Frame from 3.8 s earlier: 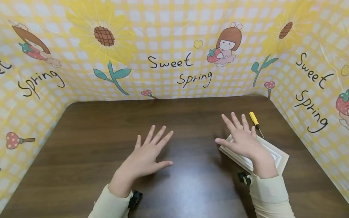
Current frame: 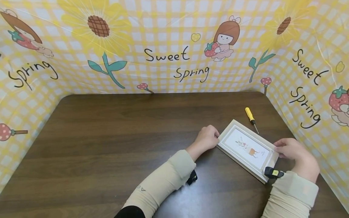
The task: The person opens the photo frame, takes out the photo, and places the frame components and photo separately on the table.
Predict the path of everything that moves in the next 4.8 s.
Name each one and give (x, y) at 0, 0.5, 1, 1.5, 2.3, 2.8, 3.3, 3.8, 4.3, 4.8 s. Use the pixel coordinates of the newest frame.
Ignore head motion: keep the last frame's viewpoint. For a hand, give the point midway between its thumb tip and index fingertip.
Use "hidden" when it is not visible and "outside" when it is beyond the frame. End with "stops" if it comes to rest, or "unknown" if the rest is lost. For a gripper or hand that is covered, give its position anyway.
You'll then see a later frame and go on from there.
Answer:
cream photo frame: (248, 150) (241, 146) (233, 144) (223, 141) (207, 138) (198, 137) (184, 137) (181, 135) stops
left hand: (211, 137) (206, 133) (198, 131) (189, 127) (175, 123) (168, 120) (159, 117) (158, 115) (156, 112) (150, 127)

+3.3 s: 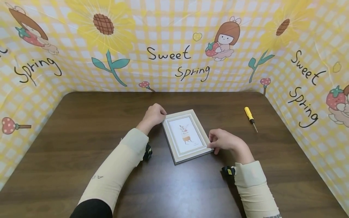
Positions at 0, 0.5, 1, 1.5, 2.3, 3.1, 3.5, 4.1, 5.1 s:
cream photo frame: (185, 134) (182, 133) (180, 132) (180, 132) (180, 129) (181, 127) stops
left hand: (160, 115) (159, 113) (157, 110) (151, 124) (158, 129) (159, 135) stops
right hand: (204, 144) (199, 145) (196, 141) (192, 117) (189, 120) (190, 116) (190, 118) (191, 118) (193, 115)

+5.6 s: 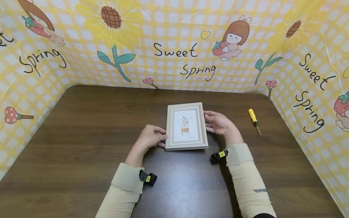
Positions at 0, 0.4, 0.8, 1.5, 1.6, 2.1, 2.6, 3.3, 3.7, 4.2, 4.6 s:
cream photo frame: (185, 125) (186, 125) (185, 123) (188, 122) (187, 121) (187, 120) (186, 119) (183, 118) (182, 117) (181, 117) (179, 117)
left hand: (162, 135) (162, 135) (162, 135) (165, 135) (165, 135) (164, 134) (166, 118) (176, 111) (178, 112) (178, 115) (173, 114)
right hand: (197, 114) (197, 112) (197, 110) (199, 106) (198, 106) (197, 104) (193, 100) (188, 98) (186, 98) (184, 99) (181, 102)

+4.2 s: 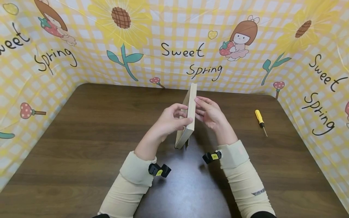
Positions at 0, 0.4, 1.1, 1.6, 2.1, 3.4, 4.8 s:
cream photo frame: (187, 116) (184, 116) (181, 116) (178, 116) (175, 116) (172, 118) (177, 120)
left hand: (184, 114) (179, 113) (174, 114) (168, 113) (160, 113) (151, 115) (154, 122)
right hand: (190, 98) (187, 101) (186, 108) (182, 108) (180, 108) (177, 113) (184, 114)

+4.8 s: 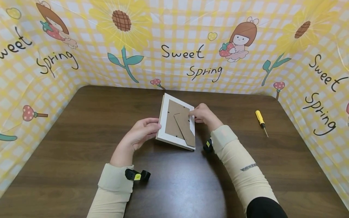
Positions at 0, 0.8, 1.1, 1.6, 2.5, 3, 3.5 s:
cream photo frame: (178, 121) (179, 124) (179, 124) (181, 126) stops
left hand: (155, 123) (155, 127) (156, 128) (159, 130) (159, 132) (161, 131) (160, 136)
right hand: (185, 115) (187, 115) (188, 114) (190, 114) (191, 113) (193, 112) (229, 103)

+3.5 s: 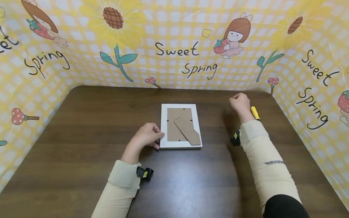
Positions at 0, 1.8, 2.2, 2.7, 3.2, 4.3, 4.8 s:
yellow-handled screwdriver: (256, 117) (251, 122) (242, 117) (234, 109) (220, 106) (187, 115) (184, 116)
left hand: (157, 135) (157, 134) (156, 134) (157, 135) (156, 132) (156, 127) (159, 127)
right hand: (225, 100) (244, 109) (238, 105) (230, 99) (232, 96) (193, 106) (191, 108)

